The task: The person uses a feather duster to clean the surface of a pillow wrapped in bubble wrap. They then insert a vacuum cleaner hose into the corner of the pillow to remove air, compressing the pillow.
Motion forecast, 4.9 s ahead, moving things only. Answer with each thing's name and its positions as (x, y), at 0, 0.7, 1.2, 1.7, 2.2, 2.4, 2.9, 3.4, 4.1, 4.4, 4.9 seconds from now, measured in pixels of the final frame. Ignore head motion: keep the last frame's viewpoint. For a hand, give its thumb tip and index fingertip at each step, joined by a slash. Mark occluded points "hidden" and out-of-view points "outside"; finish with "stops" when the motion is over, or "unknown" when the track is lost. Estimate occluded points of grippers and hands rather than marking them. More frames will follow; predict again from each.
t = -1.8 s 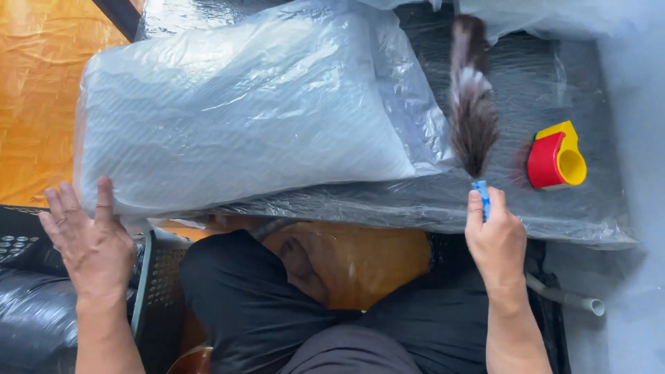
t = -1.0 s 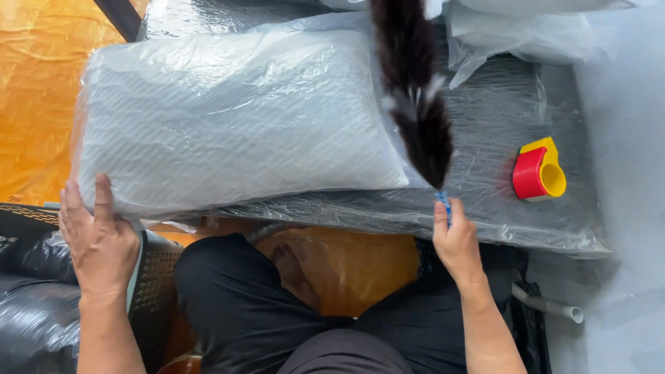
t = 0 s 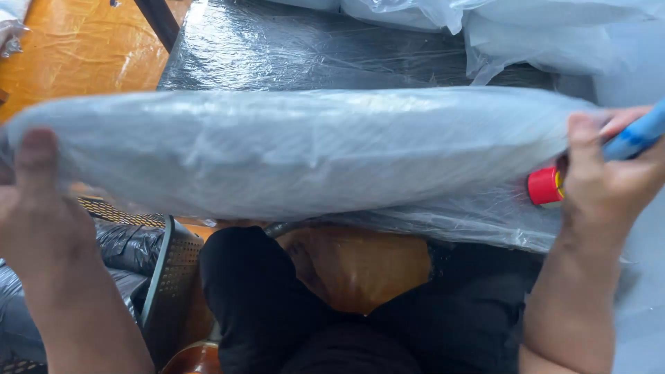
white pillow in clear plastic bag: (306, 149) (397, 142) (394, 148) (392, 151) (386, 146) (387, 143) (373, 162) (372, 125) (363, 139) stops
brown feather duster with blue handle: (636, 135) (482, 121) (443, 169) outside (619, 158) stops
grey vacuum hose with nozzle: (594, 318) (594, 318) (594, 318) (594, 318) (594, 318) (594, 318) (594, 318) (594, 318) (596, 322) (597, 311) (600, 290)
left hand: (36, 139)/(19, 123) (270, 154)/(246, 142) (255, 167)/(257, 167) (242, 167)/(249, 171) (263, 226)/(267, 239) (307, 227)/(298, 213) (303, 165)/(267, 155) (309, 102)/(286, 90) (274, 192)/(257, 171) (250, 218)/(242, 198) (243, 233)/(242, 218)
right hand: (581, 119)/(614, 133) (501, 215)/(473, 219) (463, 253)/(437, 269) outside/(654, 248) (541, 206)/(551, 187) (528, 211)/(530, 199) (475, 256)/(525, 228) (401, 269)/(416, 227) (586, 307)/(606, 318) (601, 298)/(626, 333) (578, 283)/(609, 287)

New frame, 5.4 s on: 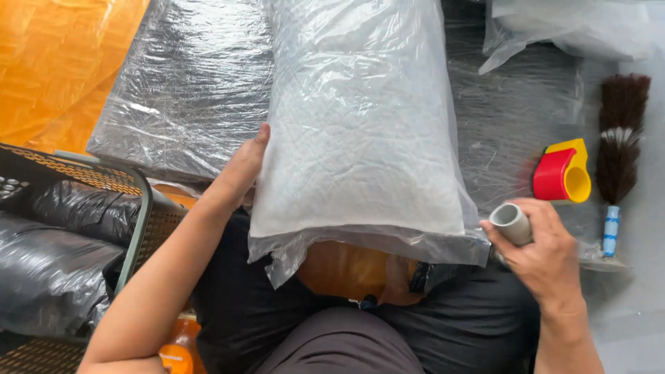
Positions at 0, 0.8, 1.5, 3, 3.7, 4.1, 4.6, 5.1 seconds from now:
white pillow in clear plastic bag: (362, 104) (350, 103) (362, 91) (462, 171) (331, 80) (342, 88) (339, 90) (335, 90)
grey vacuum hose with nozzle: (513, 226) (445, 197) (455, 199) hidden (480, 225) (460, 241) (458, 266) (434, 242)
left hand: (263, 125)/(276, 142) (290, 123)/(284, 123) (298, 157)/(286, 139) (396, 147)/(369, 147) (263, 55)/(223, 54) (392, 210)/(394, 218) (380, 219)/(381, 226) (384, 227)/(381, 233)
right hand: (485, 227)/(510, 207) (419, 227)/(436, 196) (418, 205)/(440, 188) (508, 306)/(522, 280) (446, 226)/(469, 213) (421, 243)/(443, 237) (426, 275)/(441, 251) (425, 245)/(444, 207)

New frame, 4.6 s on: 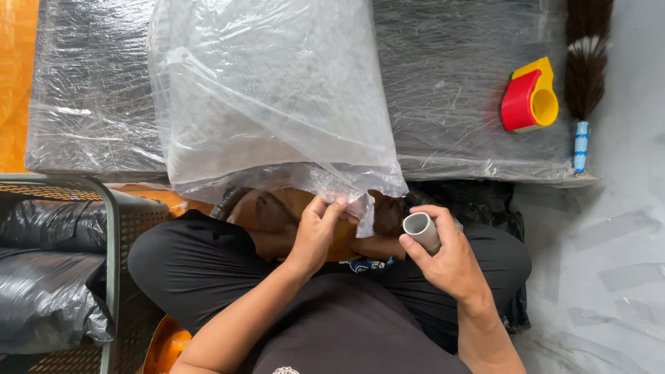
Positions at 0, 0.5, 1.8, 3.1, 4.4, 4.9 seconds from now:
grey vacuum hose with nozzle: (424, 233) (396, 211) (403, 201) (410, 206) stops
left hand: (345, 196)/(348, 203) (351, 203)/(350, 209) (377, 193)/(374, 202) (379, 193)/(374, 201) (382, 194)/(384, 205) (382, 194)/(382, 207)
right hand: (400, 243)/(412, 215) (394, 214)/(408, 171) (397, 202)/(406, 178) (392, 194)/(404, 190) (397, 190)/(412, 168) (393, 191)/(408, 177)

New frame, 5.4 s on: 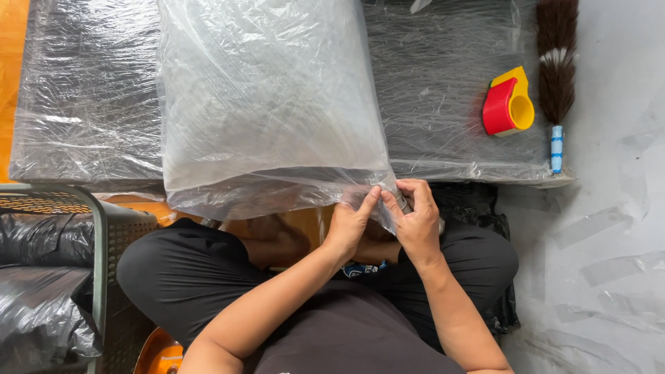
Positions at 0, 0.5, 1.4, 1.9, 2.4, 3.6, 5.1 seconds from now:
white pillow in clear plastic bag: (268, 71) (266, 71) (268, 66) (266, 67) (266, 66) (268, 66) (269, 57)
grey vacuum hose with nozzle: (400, 205) (399, 203) (374, 211) (368, 204) (370, 209) (384, 207) (378, 211)
left hand: (382, 188)/(378, 188) (381, 192)/(375, 184) (367, 208)/(392, 199) (367, 187)/(383, 190) (364, 190)/(391, 230) (379, 198)/(401, 225) (362, 187)/(385, 210)
right hand: (380, 193)/(396, 185) (382, 197)/(395, 178) (373, 197)/(375, 189) (369, 206)/(370, 197) (384, 173)/(369, 158) (389, 183)/(392, 172) (356, 171)/(367, 181)

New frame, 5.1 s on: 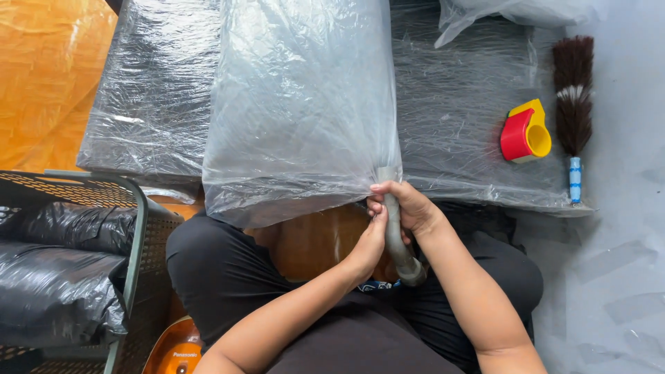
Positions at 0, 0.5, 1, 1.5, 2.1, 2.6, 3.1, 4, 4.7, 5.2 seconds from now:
white pillow in clear plastic bag: (304, 81) (301, 87) (302, 100) (272, 135) (267, 123) (303, 89) (311, 91) (317, 79) (318, 73) (316, 79)
grey vacuum hose with nozzle: (394, 226) (389, 228) (384, 232) (380, 225) (378, 224) (388, 233) (394, 243) (390, 233) (386, 235) (385, 238)
left hand: (380, 202)/(401, 227) (328, 235)/(334, 225) (102, 290)/(115, 284) outside outside unknown
right hand: (375, 187)/(385, 198) (370, 190)/(374, 193) (367, 191)/(371, 194) (366, 173)/(369, 180) (365, 174)/(368, 179) (372, 190)/(386, 201) (374, 202)/(385, 209) (371, 204)/(376, 206) (363, 205)/(374, 214) (361, 207)/(373, 217)

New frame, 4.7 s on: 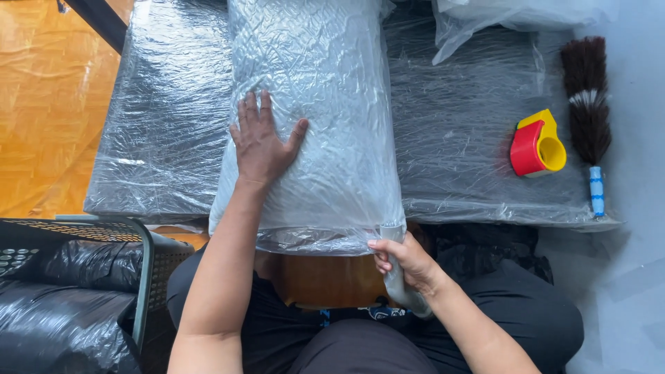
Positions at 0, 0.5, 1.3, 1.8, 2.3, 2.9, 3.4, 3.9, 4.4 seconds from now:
left hand: (309, 121)/(264, 93) (308, 124)/(265, 97) (307, 131)/(265, 101) stops

